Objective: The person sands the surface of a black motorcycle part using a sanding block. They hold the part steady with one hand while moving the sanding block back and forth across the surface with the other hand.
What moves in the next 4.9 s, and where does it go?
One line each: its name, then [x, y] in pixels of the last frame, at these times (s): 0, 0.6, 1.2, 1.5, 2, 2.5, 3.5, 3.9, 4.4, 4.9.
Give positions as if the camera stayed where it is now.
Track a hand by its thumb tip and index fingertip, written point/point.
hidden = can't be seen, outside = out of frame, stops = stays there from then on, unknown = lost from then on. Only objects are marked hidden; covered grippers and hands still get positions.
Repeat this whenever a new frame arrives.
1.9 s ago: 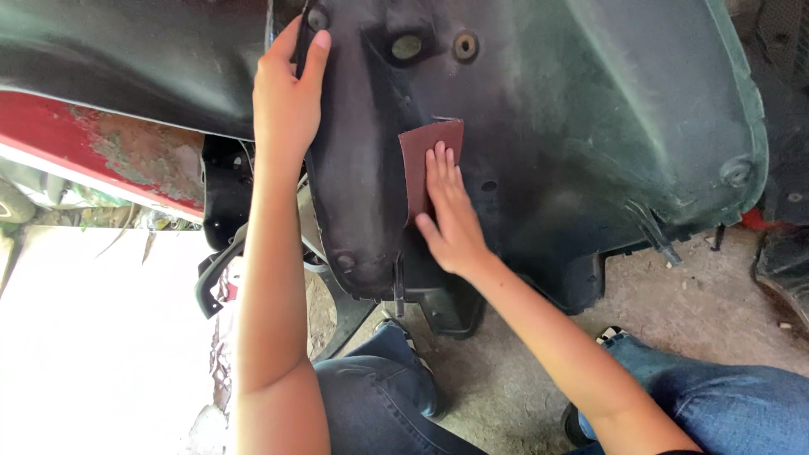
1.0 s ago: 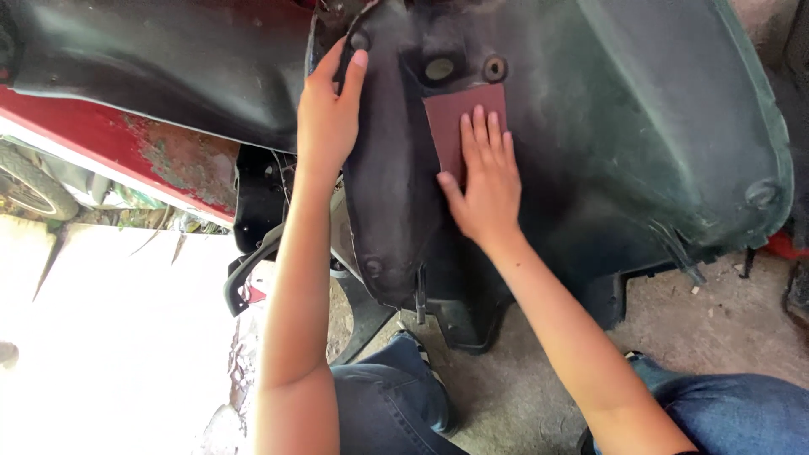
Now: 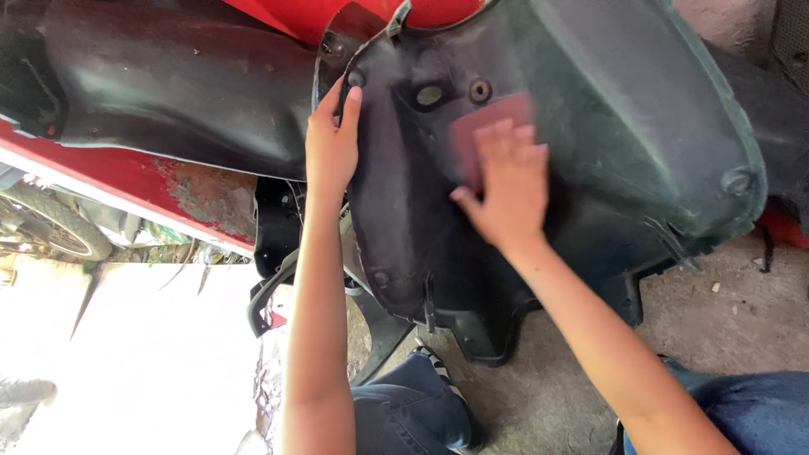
reddish-brown sandpaper sheet: [490, 142] [502, 149] [417, 161] [448, 153] [540, 109] [526, 110] [555, 115] [590, 56] [586, 43] [581, 21]
black motorcycle leg-shield panel with two holes: [525, 164] [524, 169] [528, 169] [532, 172] [543, 166] [534, 165] [514, 173] stops
left hand: [356, 90]/[345, 77] [355, 91]/[347, 77] [349, 90]/[352, 80] [350, 91]/[357, 85] [364, 88]/[363, 78] [368, 90]/[365, 79] [360, 86]/[355, 77] stops
right hand: [454, 194]/[481, 129] [455, 204]/[490, 135] [423, 190]/[423, 141] [425, 179]/[434, 134] [479, 180]/[507, 114] [490, 173]/[512, 105] [567, 151]/[557, 101] [571, 123]/[566, 64] [564, 91]/[563, 35] [555, 83]/[553, 23]

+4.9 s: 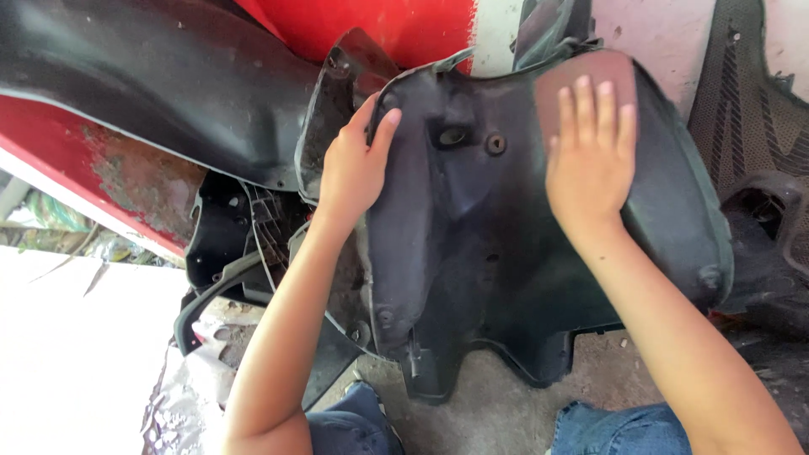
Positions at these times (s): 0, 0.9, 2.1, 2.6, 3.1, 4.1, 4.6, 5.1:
reddish-brown sandpaper sheet: [585, 101] [560, 119] [546, 119] [585, 107] [559, 158] [589, 133] [607, 99] [600, 116]
left hand: [395, 114]/[377, 95] [372, 109]/[373, 96] [375, 108]/[377, 96] [368, 110]/[371, 96] [367, 109]/[370, 97] [373, 110]/[372, 95] [376, 111]/[377, 95] [380, 106]/[376, 92]
right hand: [551, 146]/[563, 96] [533, 167]/[555, 113] [501, 169]/[535, 112] [527, 165]/[566, 107] [522, 221]/[563, 151] [565, 172]/[601, 116] [552, 144]/[609, 75] [540, 163]/[584, 93]

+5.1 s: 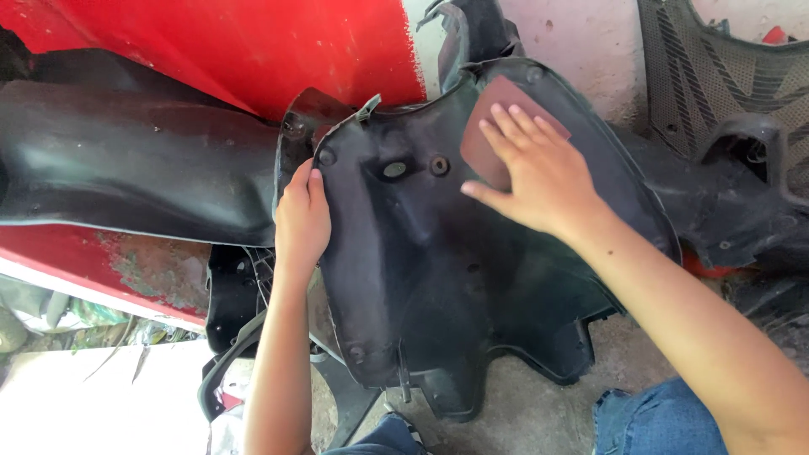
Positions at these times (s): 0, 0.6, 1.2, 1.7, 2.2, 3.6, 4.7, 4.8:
reddish-brown sandpaper sheet: [509, 130] [516, 153] [524, 159] [541, 151] [534, 179] [578, 194] [577, 201] [563, 206]
black motorcycle leg-shield panel with two holes: [484, 234] [475, 233] [479, 234] [476, 231] [475, 230] [473, 232] [466, 231] [466, 230]
right hand: [468, 185]/[492, 113] [481, 199]/[506, 131] [520, 193]/[520, 150] [535, 193]/[534, 147] [536, 216]/[529, 177] [557, 229]/[565, 181] [566, 238]/[586, 185] [561, 242]/[568, 193]

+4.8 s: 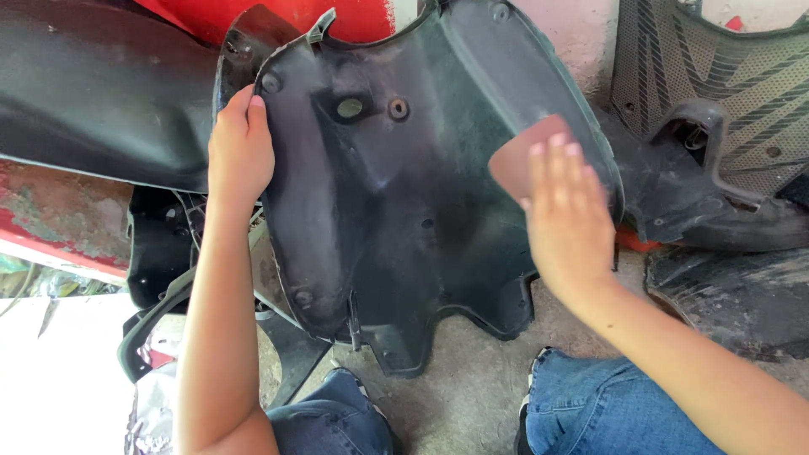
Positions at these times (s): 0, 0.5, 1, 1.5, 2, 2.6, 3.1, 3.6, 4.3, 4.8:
reddish-brown sandpaper sheet: [538, 162] [515, 142] [497, 119] [447, 129] [451, 134] [469, 144] [376, 179] [354, 164] [346, 175] [369, 166]
left hand: [254, 98]/[254, 87] [251, 98]/[253, 86] [246, 97]/[253, 85] [245, 97]/[248, 85] [245, 94]/[246, 82] [242, 91]/[249, 78] [244, 76]/[240, 67] [237, 89]/[238, 84] [233, 91]/[250, 87] [245, 100]/[256, 96]
right hand: [532, 201]/[545, 147] [519, 177]/[514, 127] [488, 161]/[492, 105] [455, 155]/[457, 102] [456, 174]/[451, 128] [485, 172]/[486, 126] [369, 210]/[384, 161] [339, 189]/[361, 145] [342, 189]/[348, 142] [347, 187]/[353, 142]

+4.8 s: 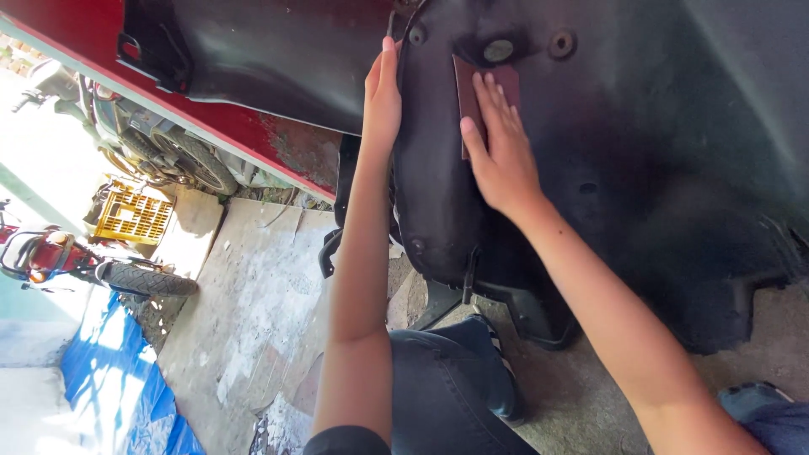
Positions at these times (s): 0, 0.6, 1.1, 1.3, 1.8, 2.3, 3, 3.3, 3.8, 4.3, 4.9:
reddish-brown sandpaper sheet: [485, 104] [466, 189] [514, 169] [459, 203] [492, 175] [518, 168] [420, 164] [391, 179] [400, 231] [436, 230] [413, 208]
black motorcycle leg-shield panel with two holes: [603, 136] [592, 136] [599, 133] [599, 133] [598, 131] [597, 124] [599, 123] [598, 121] [565, 124] stops
left hand: [386, 46]/[405, 40] [379, 45]/[406, 43] [386, 45]/[412, 60] [386, 45]/[410, 63] [384, 49]/[405, 63] [384, 43]/[402, 52] [383, 40]/[401, 40] [379, 38]/[398, 55] [370, 38]/[386, 27] [378, 31]/[395, 24] [377, 32]/[391, 20]
right hand: [455, 128]/[472, 77] [447, 210]/[476, 155] [475, 199]/[504, 151] [452, 228]/[476, 173] [470, 207]/[491, 158] [478, 201]/[502, 154] [420, 212]/[402, 179] [417, 225]/[384, 211] [422, 271]/[388, 261] [458, 258]/[419, 261] [440, 254]/[404, 252]

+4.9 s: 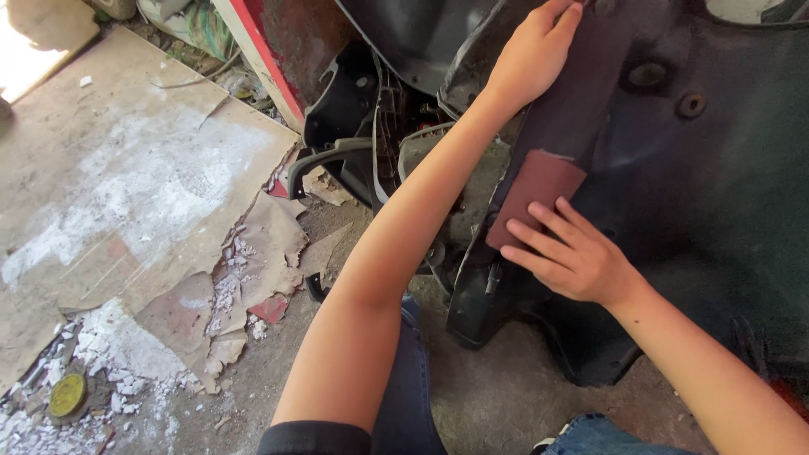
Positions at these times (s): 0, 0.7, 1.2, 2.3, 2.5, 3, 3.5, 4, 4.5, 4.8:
reddish-brown sandpaper sheet: [533, 202] [535, 209] [555, 213] [601, 145] [606, 131] [609, 140] [586, 169] [560, 215] [579, 180] [546, 232]
black motorcycle leg-shield panel with two holes: [678, 196] [696, 227] [712, 240] [755, 234] [760, 232] [744, 229] [733, 224] [729, 228] [720, 228] [723, 222]
left hand: [575, 8]/[577, 4] [512, 87]/[538, 88] [501, 159]/[528, 155] [523, 190]/[545, 180] [525, 191]/[551, 181] [527, 187]/[547, 177] [554, 96]/[571, 96] [558, 92]/[568, 94] [554, 99]/[564, 99] [556, 94]/[572, 97]
right hand: [528, 256]/[508, 240] [523, 256]/[516, 218] [530, 268]/[529, 223] [590, 171]/[586, 130] [587, 164]/[586, 124] [588, 187]/[585, 144] [566, 215]/[563, 174] [543, 251]/[536, 216] [558, 225]/[555, 187] [531, 270]/[523, 241]

